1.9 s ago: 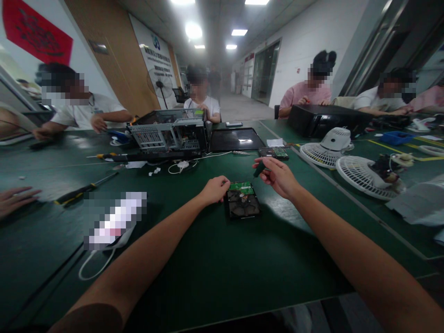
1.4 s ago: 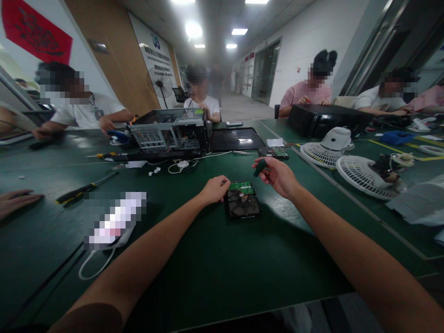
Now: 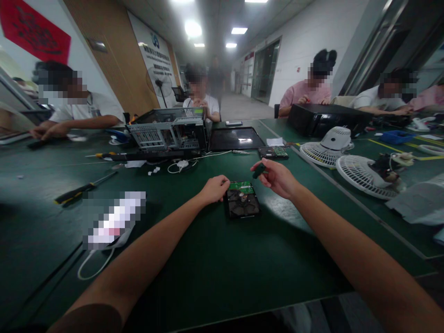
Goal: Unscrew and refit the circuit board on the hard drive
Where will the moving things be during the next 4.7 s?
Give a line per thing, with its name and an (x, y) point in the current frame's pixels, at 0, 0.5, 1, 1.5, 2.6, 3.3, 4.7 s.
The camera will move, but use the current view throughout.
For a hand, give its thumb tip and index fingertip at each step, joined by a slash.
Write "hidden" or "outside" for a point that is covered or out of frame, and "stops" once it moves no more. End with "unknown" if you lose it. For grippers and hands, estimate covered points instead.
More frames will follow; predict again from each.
right hand: (263, 160)/(256, 166) (263, 159)/(256, 161) (260, 162)/(257, 164) (263, 160)/(258, 166) (262, 159)/(256, 166) (266, 155)/(257, 163) (254, 172)/(260, 156)

